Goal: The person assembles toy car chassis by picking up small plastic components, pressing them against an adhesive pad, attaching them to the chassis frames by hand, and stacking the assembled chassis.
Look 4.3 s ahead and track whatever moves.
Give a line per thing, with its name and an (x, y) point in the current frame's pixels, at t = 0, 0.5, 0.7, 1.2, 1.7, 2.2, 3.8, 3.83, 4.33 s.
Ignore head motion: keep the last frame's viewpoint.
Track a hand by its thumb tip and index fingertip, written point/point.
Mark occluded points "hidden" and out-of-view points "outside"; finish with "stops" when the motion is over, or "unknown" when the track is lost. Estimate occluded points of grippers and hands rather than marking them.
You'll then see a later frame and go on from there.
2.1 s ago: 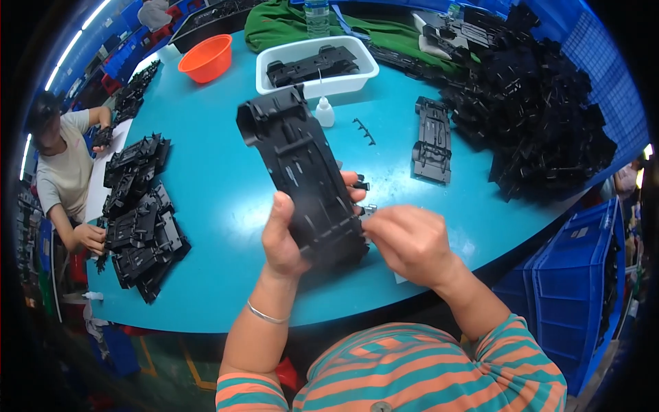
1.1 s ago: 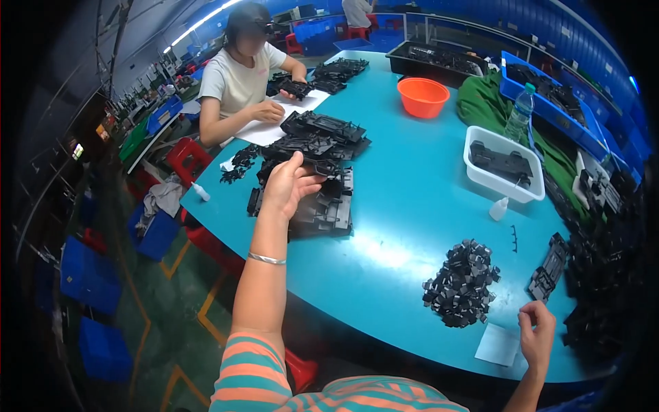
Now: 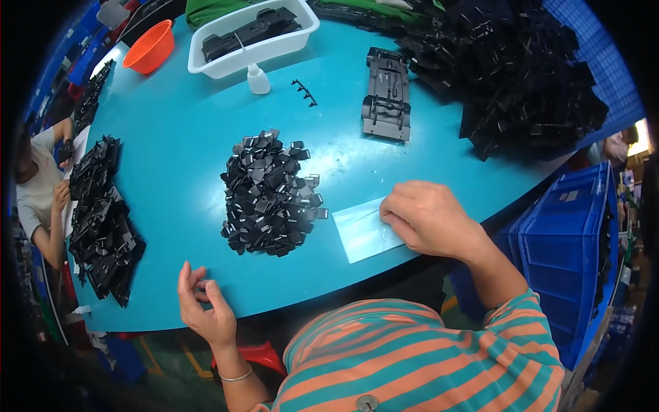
black toy car chassis: (387, 94) (387, 94) (387, 94) (387, 94) (387, 94) (378, 97) (218, 138) (219, 140) (220, 143)
small black plastic clip: (385, 215) (383, 216) (386, 225) (387, 214) (383, 228) (426, 201) (385, 225) (386, 223) (398, 184)
right hand: (392, 214)/(393, 212) (394, 217)/(393, 214) (398, 222)/(395, 219) (398, 211)/(395, 210) (395, 224)/(391, 224) (433, 200)/(434, 199) (395, 217)/(395, 216) (395, 219)/(395, 218) (403, 179)/(399, 179)

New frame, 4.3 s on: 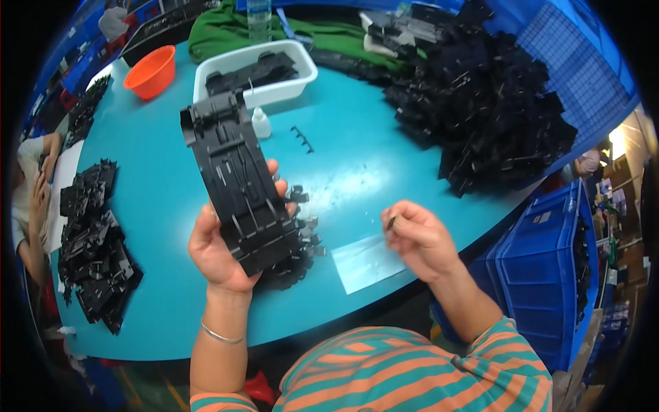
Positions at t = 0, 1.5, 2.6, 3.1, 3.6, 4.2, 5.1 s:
black toy car chassis: (241, 182) (258, 192) (229, 186) (221, 185) (212, 184) (222, 185) (222, 183)
small black plastic clip: (390, 222) (293, 275) hidden hidden hidden hidden hidden
small black plastic clip: hidden hidden hidden (312, 200) (364, 238) (377, 254) (375, 248)
left hand: (205, 202)/(248, 158) (237, 207)/(267, 165) (200, 198)/(244, 157) unknown
right hand: (395, 218)/(390, 218) (310, 267)/(300, 265) (333, 233)/(324, 219) (315, 196)/(317, 191) (374, 234)/(367, 228) (389, 252)/(386, 249) (389, 247)/(382, 243)

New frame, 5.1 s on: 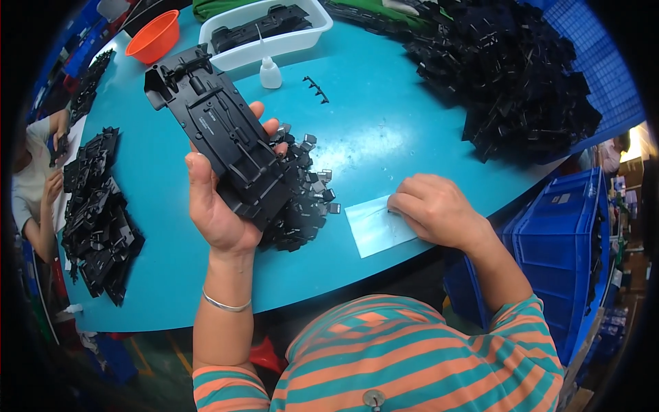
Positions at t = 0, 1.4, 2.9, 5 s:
black toy car chassis: (220, 134) (226, 134) (225, 136) (251, 141)
small black plastic clip: (391, 211) (393, 216) (393, 218) (329, 200)
left hand: (181, 150)/(224, 105) (183, 151)/(225, 106) (184, 156)/(236, 109) (199, 163)/(275, 114)
right hand: (407, 210)/(400, 205) (408, 216)/(402, 211) (402, 212)/(402, 213) (344, 204)/(344, 197)

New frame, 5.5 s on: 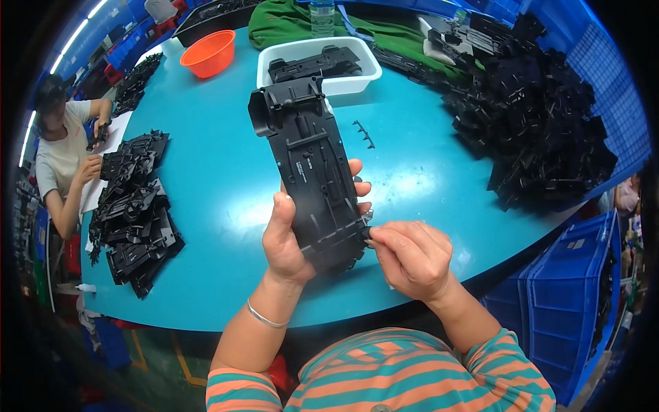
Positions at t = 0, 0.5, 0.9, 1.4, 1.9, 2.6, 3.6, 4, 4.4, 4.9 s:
black toy car chassis: (314, 175) (314, 175) (314, 175) (318, 170) (107, 189) hidden hidden hidden hidden hidden
black toy car chassis: (406, 65) (406, 65) (406, 65) (406, 65) (406, 65) (406, 65) (406, 65) (406, 65) (401, 67) (412, 30)

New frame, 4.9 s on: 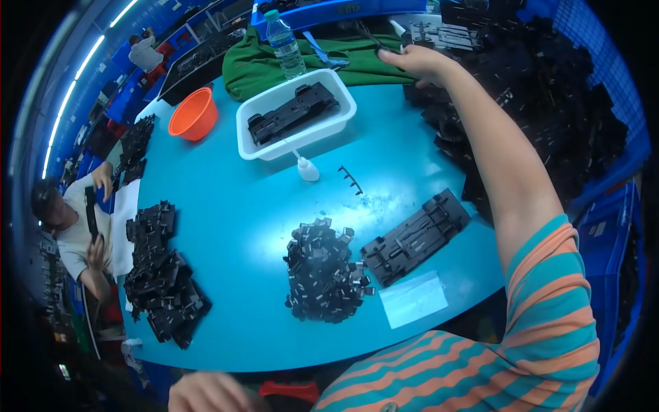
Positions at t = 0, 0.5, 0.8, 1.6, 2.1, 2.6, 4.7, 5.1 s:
black toy car chassis: (386, 43) (230, 273) (208, 274) (249, 254) (270, 254) stops
black toy car chassis: (415, 238) (415, 238) (416, 237) (406, 208) stops
small black plastic clip: hidden hidden hidden (362, 227) (425, 286) (422, 288) (423, 291) (424, 298)
left hand: outside (283, 305)/(245, 212) (237, 295)/(225, 220) (232, 271)/(277, 220) (231, 267)/(285, 221) (229, 270)/(284, 224) stops
right hand: (377, 55)/(401, 58) (335, 321)/(304, 239) (432, 256)/(400, 214) (372, 228)/(369, 226) (434, 283)/(435, 281) (431, 283)/(434, 281) (429, 285)/(428, 286) (432, 290)/(432, 291)

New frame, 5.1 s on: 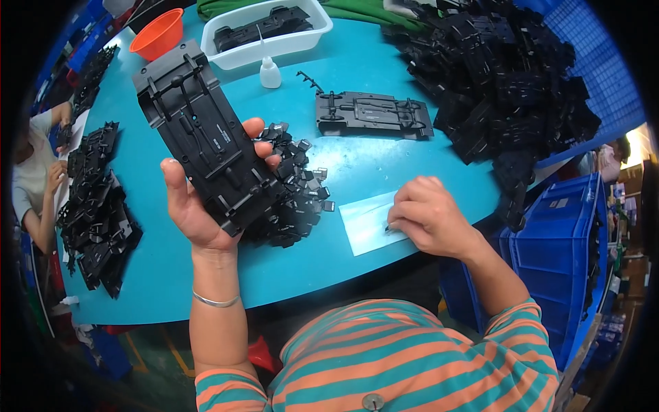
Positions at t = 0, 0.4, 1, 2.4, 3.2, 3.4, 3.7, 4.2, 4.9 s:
black toy car chassis: (208, 136) (206, 166) (196, 191) (309, 293) (256, 272) (255, 272) (250, 271) (222, 260) (227, 245)
small black plastic clip: (388, 228) (419, 199) (390, 205) (353, 153) (326, 345) (325, 344) (324, 343) hidden hidden
left hand: (153, 167)/(234, 113) (182, 193)/(222, 113) (243, 274)/(240, 138) (255, 293)/(361, 289) (221, 297)/(298, 238) (222, 299)/(298, 238) (223, 305)/(296, 238) (184, 289)/(242, 222) (189, 277)/(253, 220)
right hand: (397, 220)/(397, 220) (424, 196)/(418, 205) (397, 203)/(398, 201) (362, 153)/(359, 150) (339, 337)/(331, 340) (341, 336)/(331, 339) (340, 335)/(330, 337) (354, 241)/(348, 226) (381, 190)/(380, 188)

